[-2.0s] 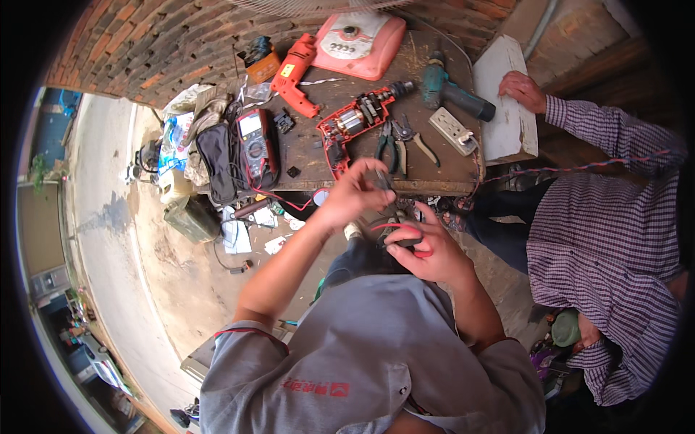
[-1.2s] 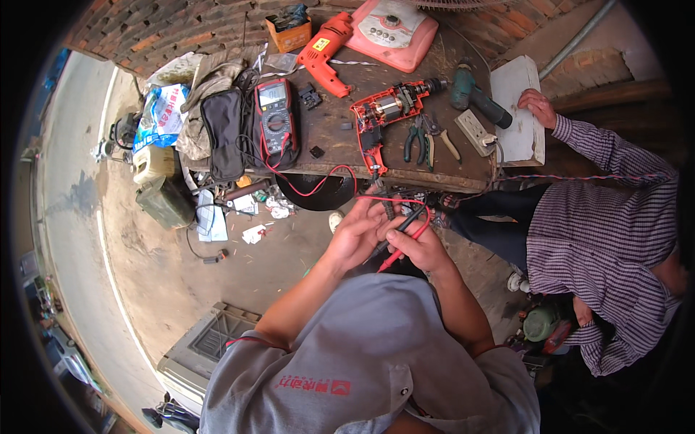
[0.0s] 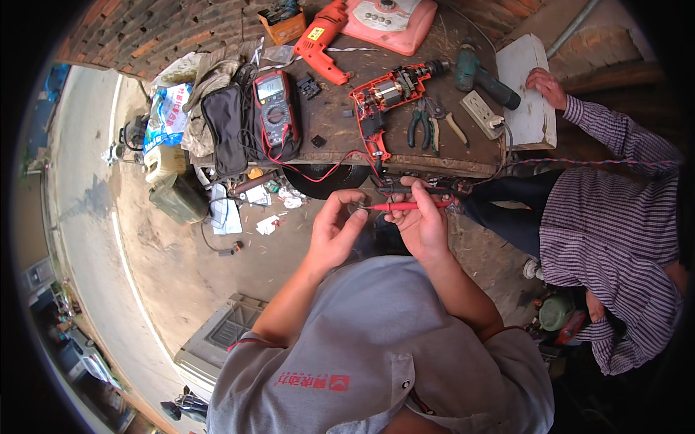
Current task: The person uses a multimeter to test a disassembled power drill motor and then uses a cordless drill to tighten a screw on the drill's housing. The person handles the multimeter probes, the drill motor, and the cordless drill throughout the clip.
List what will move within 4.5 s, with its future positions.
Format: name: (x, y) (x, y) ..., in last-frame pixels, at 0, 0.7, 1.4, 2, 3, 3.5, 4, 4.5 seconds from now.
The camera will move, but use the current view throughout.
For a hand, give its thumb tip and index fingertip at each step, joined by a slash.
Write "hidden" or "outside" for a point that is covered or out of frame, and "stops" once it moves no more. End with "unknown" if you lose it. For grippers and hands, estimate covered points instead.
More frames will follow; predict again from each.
red multimeter probe: (396, 206) (394, 188) (388, 201) (369, 223) (344, 179) (352, 182) (357, 184) (361, 187)
black multimeter probe: (410, 190) (433, 181) (486, 185) (401, 215) (411, 149) (398, 150) (389, 150) (389, 151)
black power cord with plug: (363, 217) (373, 217) (369, 220) (367, 209) (331, 171) (334, 185) (341, 189) (344, 189)
left hand: (361, 213)/(362, 200) (363, 189)/(368, 180) (358, 217)/(354, 211) (342, 202)/(347, 198) (340, 149)/(341, 149) (343, 154)/(344, 155) (349, 159)/(349, 157) (352, 160)/(352, 158)
right hand: (420, 186)/(405, 180) (440, 172)/(431, 174) (472, 168)/(460, 186) (393, 225)/(380, 228) (399, 133)/(387, 133) (374, 140)/(375, 139) (369, 144)/(375, 141) (370, 145)/(375, 140)

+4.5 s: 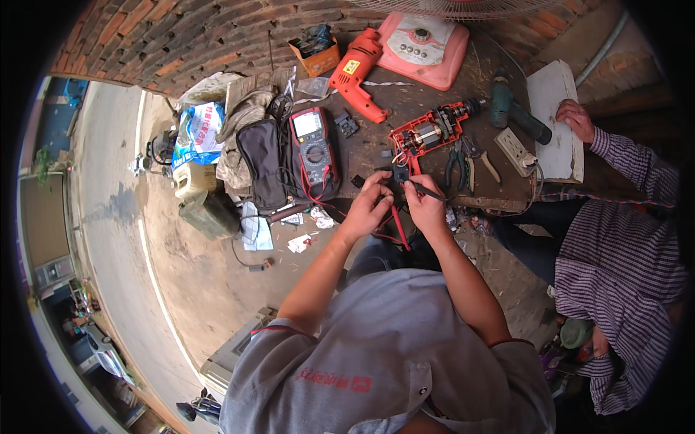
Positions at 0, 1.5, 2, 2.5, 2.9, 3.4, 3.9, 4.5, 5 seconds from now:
black multimeter probe: (426, 191) (436, 195) (433, 191) (432, 189) (436, 186) (435, 183) (438, 181) (438, 181) (426, 233)
right hand: (407, 185)/(412, 180) (418, 179)/(420, 169) (416, 178)/(418, 171) (414, 176)/(416, 171) (414, 173)/(415, 169) (416, 171)/(415, 168) (418, 170)/(418, 167) (417, 169)/(417, 168) (408, 224)/(403, 214)

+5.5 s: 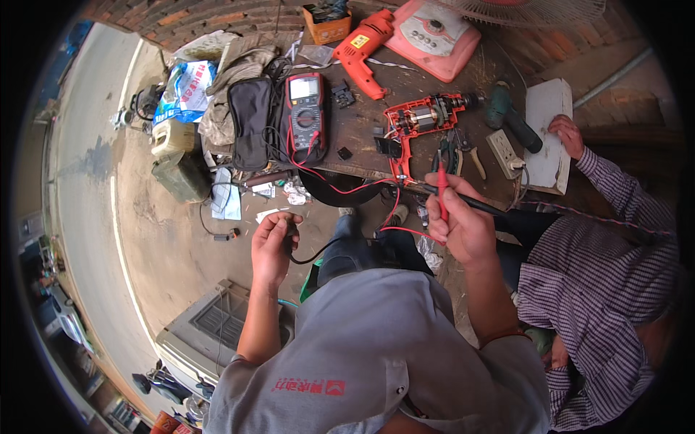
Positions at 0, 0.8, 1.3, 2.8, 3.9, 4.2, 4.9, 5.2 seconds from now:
red multimeter probe: (442, 190) (266, 100) (263, 114) stops
black multimeter probe: (469, 201) (254, 91) hidden hidden hidden hidden hidden hidden
black power cord with plug: (307, 259) (352, 216) (397, 206) (489, 191) stops
teal cordless drill: (509, 117) (509, 117) (509, 117) (496, 112) (458, 237) (459, 233) (466, 221) (465, 216)
left hand: (284, 222)/(292, 217) (339, 235)/(342, 226) (385, 164)/(388, 152) (398, 193)/(387, 166) (414, 191)/(409, 183) (415, 190)/(410, 182) stops
right hand: (445, 190)/(428, 177) (231, 101)/(269, 92) (401, 231)/(396, 223) (505, 123)/(508, 105) (439, 248)/(458, 225) (438, 244)/(456, 224) (443, 235)/(459, 215) (443, 231)/(458, 208)

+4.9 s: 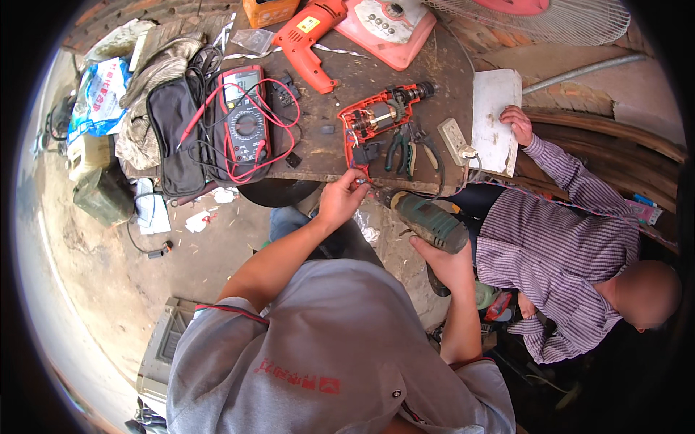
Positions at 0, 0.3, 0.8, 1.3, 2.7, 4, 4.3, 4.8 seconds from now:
teal cordless drill: (432, 222) (431, 217) (423, 221) (427, 216) (429, 223) (414, 227) (419, 223) (480, 189)
right hand: (414, 241)/(426, 218) (415, 238)/(426, 212) (411, 240)/(425, 204) (417, 237)/(427, 201) (415, 243)/(426, 207) (396, 250)/(409, 199) (401, 248)/(411, 196) (466, 218)/(464, 171)

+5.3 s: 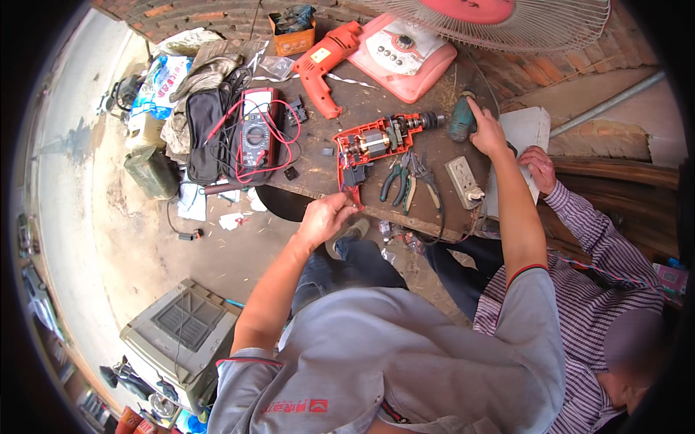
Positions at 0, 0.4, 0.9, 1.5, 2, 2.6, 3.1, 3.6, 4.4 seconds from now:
black power cord with plug: (441, 222) (441, 222) (434, 236) (434, 239) (435, 239) (433, 242) (434, 240) (377, 222) (437, 309)
small cord clamp: (350, 206) (325, 168) stops
left hand: (353, 209)/(347, 207) (327, 173)/(319, 170) (341, 203)/(333, 191) (346, 201)/(343, 193) (347, 202)/(342, 192) (349, 183)/(352, 189) (347, 185)/(353, 191) (337, 178)/(343, 185) (324, 170)/(330, 169)
right hand: (476, 135)/(470, 97) (448, 149)/(453, 136) (344, 216)/(353, 214) (349, 210)/(351, 213) (347, 214)/(351, 214) (348, 217)/(349, 223) (354, 189)/(363, 197) (404, 184)/(413, 183) (468, 428)/(467, 425)

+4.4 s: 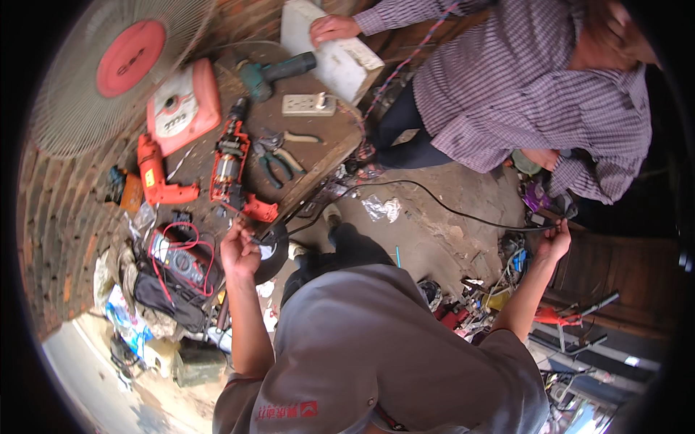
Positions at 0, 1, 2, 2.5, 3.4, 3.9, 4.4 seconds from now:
black power cord with plug: (418, 188) (413, 209) (328, 191) (336, 168) stops
left hand: (236, 224)/(237, 219) (235, 221)/(239, 220) (254, 215)/(262, 209) (252, 205)/(260, 206) (242, 208)/(241, 218) stops
right hand: (564, 219)/(560, 219) (577, 227)/(573, 227) (290, 129)/(293, 122) (270, 216)/(273, 209) (258, 213)/(264, 219) (255, 206)/(257, 219) (262, 201)/(266, 209)

